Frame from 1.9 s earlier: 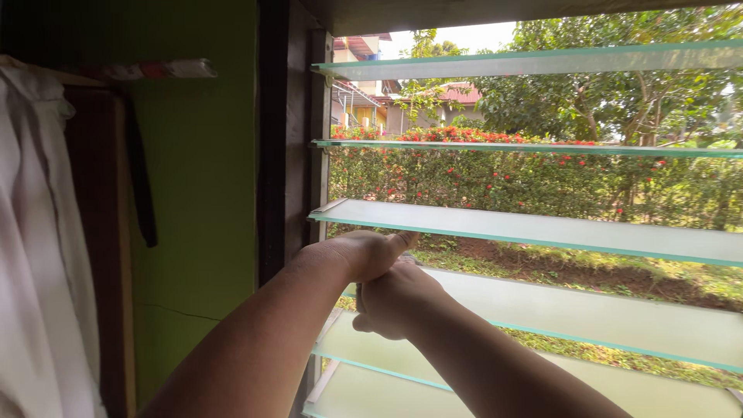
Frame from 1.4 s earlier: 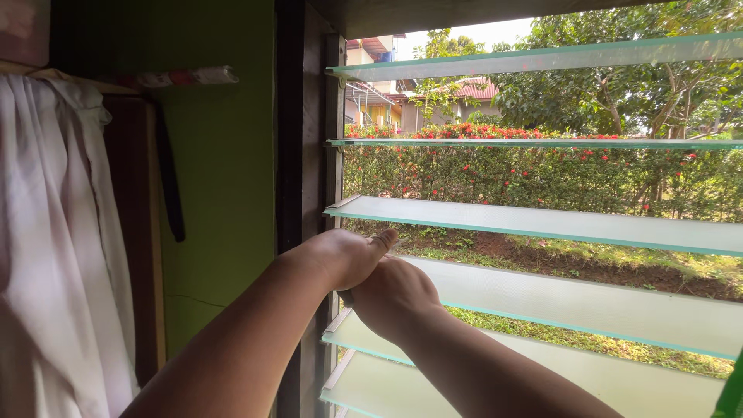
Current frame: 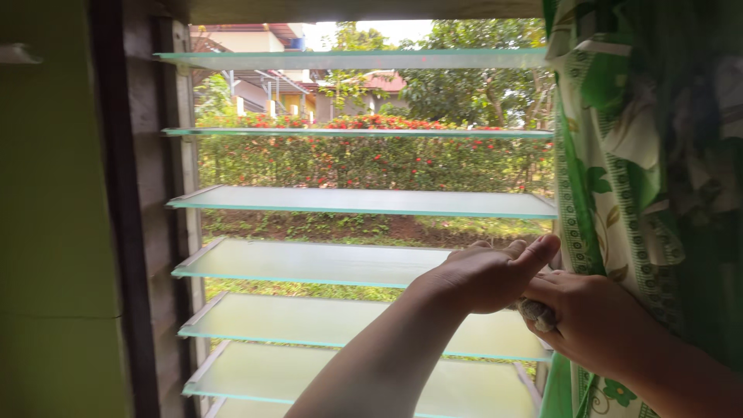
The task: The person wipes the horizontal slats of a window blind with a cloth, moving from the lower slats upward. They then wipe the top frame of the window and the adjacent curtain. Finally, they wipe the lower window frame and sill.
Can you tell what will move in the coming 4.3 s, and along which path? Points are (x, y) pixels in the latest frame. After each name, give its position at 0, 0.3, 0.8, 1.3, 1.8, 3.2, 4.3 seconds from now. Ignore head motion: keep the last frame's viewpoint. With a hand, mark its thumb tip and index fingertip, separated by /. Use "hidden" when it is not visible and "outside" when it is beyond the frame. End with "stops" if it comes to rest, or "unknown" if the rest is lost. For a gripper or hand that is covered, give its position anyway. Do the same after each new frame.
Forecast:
grey cleaning cloth: (535, 309) (560, 303) (509, 253) (530, 234) (383, 229) (326, 230) (558, 258)
left hand: (557, 245)/(544, 237) (587, 235)/(557, 227) (465, 240)/(436, 231) (484, 215)/(500, 211) (350, 214)/(363, 202) (240, 211)/(323, 196) (498, 222)/(518, 210)
right hand: (526, 320)/(516, 291) (552, 306)/(561, 297) (556, 231)/(521, 231) (582, 179)/(520, 185) (409, 178)/(377, 192) (375, 172)/(345, 209) (606, 219)/(563, 219)

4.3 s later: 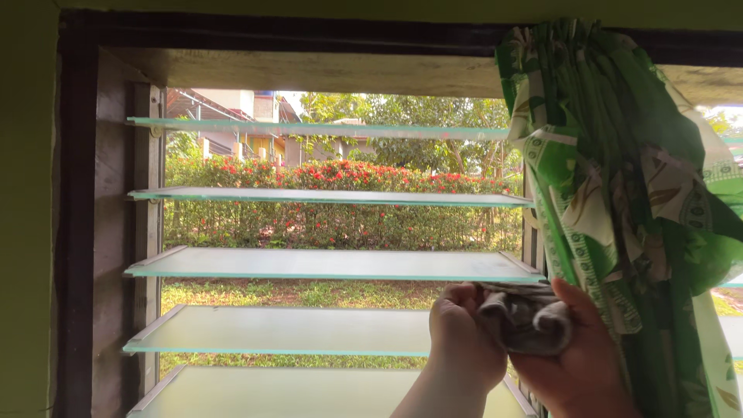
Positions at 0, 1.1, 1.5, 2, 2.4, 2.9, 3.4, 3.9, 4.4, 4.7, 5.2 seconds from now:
grey cleaning cloth: (522, 318) (475, 289) (496, 286) (500, 292) (450, 286) (279, 282) (205, 231) (167, 252) (263, 235) (336, 233) (460, 238)
left hand: (465, 282)/(483, 270) (517, 247)/(515, 259) (499, 249)/(502, 228) (505, 266)/(508, 265) (457, 289)/(454, 264) (290, 260)/(288, 259) (200, 256)/(202, 259) (155, 279)/(162, 256) (246, 284)/(259, 259) (331, 283)/(344, 265) (469, 292)/(477, 275)
right hand: (561, 281)/(524, 280) (458, 333)/(496, 308) (485, 328)/(493, 222) (497, 332)/(486, 266) (429, 337)/(440, 262) (251, 336)/(285, 267) (160, 306)/(189, 273) (179, 279)/(186, 257) (279, 272)/(275, 245) (356, 272)/(347, 249) (488, 283)/(463, 270)

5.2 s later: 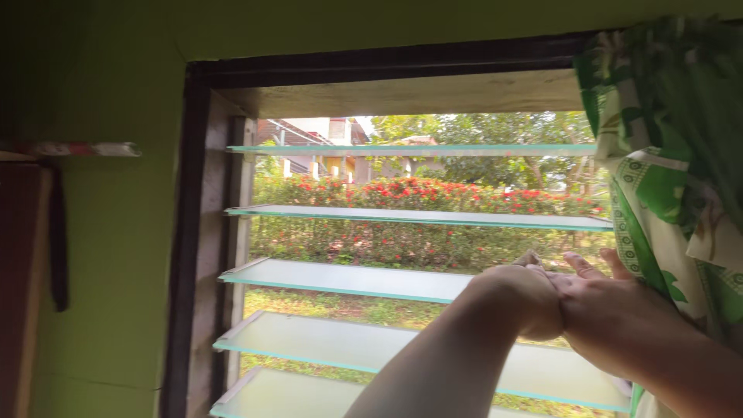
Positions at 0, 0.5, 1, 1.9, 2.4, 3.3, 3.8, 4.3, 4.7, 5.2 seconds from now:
grey cleaning cloth: (531, 262) (582, 275) (443, 266) (257, 252) (352, 253) (476, 257) (453, 254) (443, 254) (379, 247) (494, 304)
left hand: (540, 323)/(551, 305) (593, 345)/(597, 315) (450, 321)/(446, 291) (249, 275)/(256, 273) (312, 261)/(294, 240) (441, 269)/(438, 269) (416, 246)/(404, 240) (408, 255)/(406, 257) (448, 260)/(442, 227) (459, 344)/(475, 256)
right hand: (564, 315)/(535, 298) (637, 334)/(609, 304) (477, 325)/(449, 281) (276, 289)/(273, 272) (362, 255)/(361, 250) (489, 262)/(515, 273) (497, 248)/(481, 242) (462, 259)/(479, 240) (455, 290)/(469, 244) (466, 331)/(508, 292)

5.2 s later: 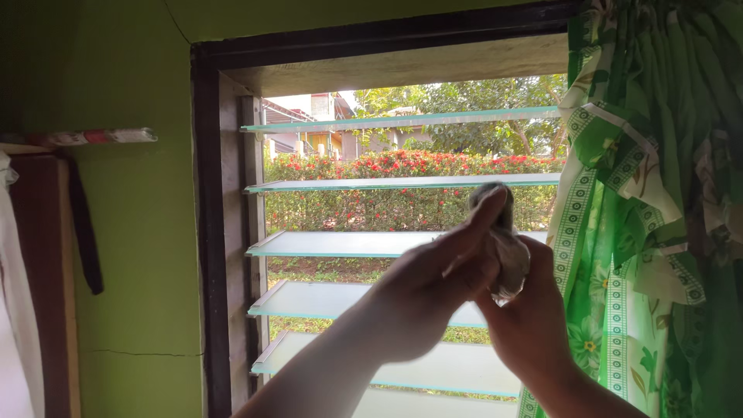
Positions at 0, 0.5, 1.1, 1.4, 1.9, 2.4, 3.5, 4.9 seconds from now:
grey cleaning cloth: (502, 246) (523, 294) (557, 233) (458, 228) (324, 220) (306, 229) (484, 289) (553, 189)
left hand: (479, 274)/(486, 206) (497, 385)/(493, 303) (408, 294)/(387, 233) (367, 266)/(357, 203) (281, 267)/(264, 196) (271, 278)/(271, 216) (381, 292)/(371, 237) (434, 270)/(430, 241)
right hand: (477, 272)/(511, 238) (514, 340)/(541, 288) (524, 295)/(542, 239) (426, 300)/(436, 225) (281, 284)/(295, 253) (278, 273)/(276, 253) (461, 352)/(466, 292) (601, 154)/(581, 167)

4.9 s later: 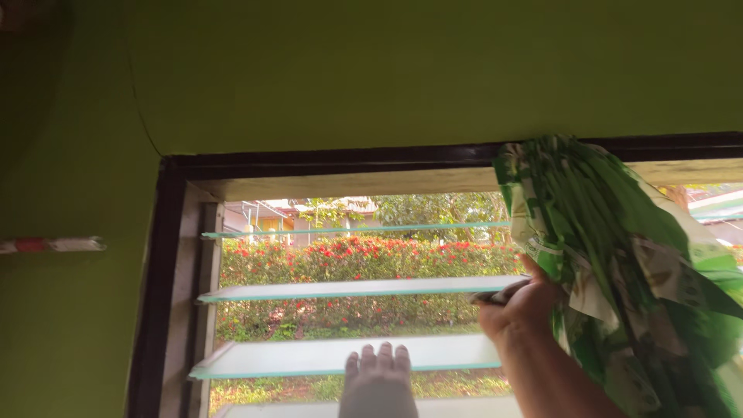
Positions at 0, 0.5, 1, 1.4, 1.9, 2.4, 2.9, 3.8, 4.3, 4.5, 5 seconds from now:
grey cleaning cloth: (502, 294) (298, 301) (233, 302) (349, 300) (516, 297) (553, 311) (508, 279) (238, 299) (268, 272) (295, 273) (406, 291)
left hand: (398, 381)/(393, 347) (277, 311)/(312, 295) (218, 298)/(236, 280) (334, 388)/(329, 347) (327, 394)/(325, 360) (345, 382)/(331, 350) (377, 336)/(353, 288) (207, 337)/(201, 269) (193, 334)/(197, 271) (196, 333)/(214, 286) (199, 328)/(215, 293)
right hand: (535, 262)/(522, 275) (332, 293)/(320, 306) (288, 314)/(284, 321) (378, 258)/(365, 293) (534, 252)/(519, 257) (578, 283)/(560, 280) (489, 323)/(499, 280) (238, 345)/(256, 318) (234, 311)/(239, 308) (273, 316)/(283, 310) (409, 338)/(406, 299)

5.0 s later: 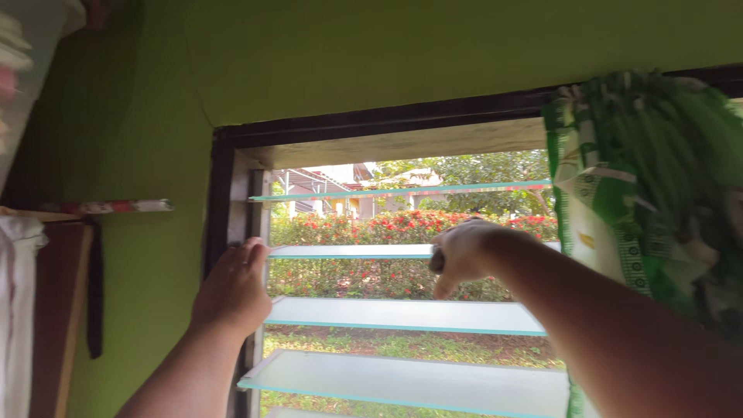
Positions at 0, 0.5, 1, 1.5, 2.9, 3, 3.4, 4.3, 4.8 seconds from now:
grey cleaning cloth: (441, 254) (536, 252) (434, 252) (300, 221) hidden hidden (576, 210) (383, 194) (274, 193)
left hand: (250, 280)/(263, 251) (270, 280)/(266, 250) (334, 300)/(322, 241) (287, 274)/(264, 199) (532, 275)/(522, 266) (526, 278)/(525, 260) (476, 291)/(481, 228) (279, 282)/(272, 239) (282, 290)/(261, 240)
right hand: (441, 300)/(443, 262) (556, 273)/(547, 257) (438, 286)/(435, 268) (291, 295)/(283, 239) (540, 274)/(539, 262) (551, 265)/(557, 258) (566, 219)/(576, 222) (407, 145)/(407, 179) (284, 158)/(286, 179)

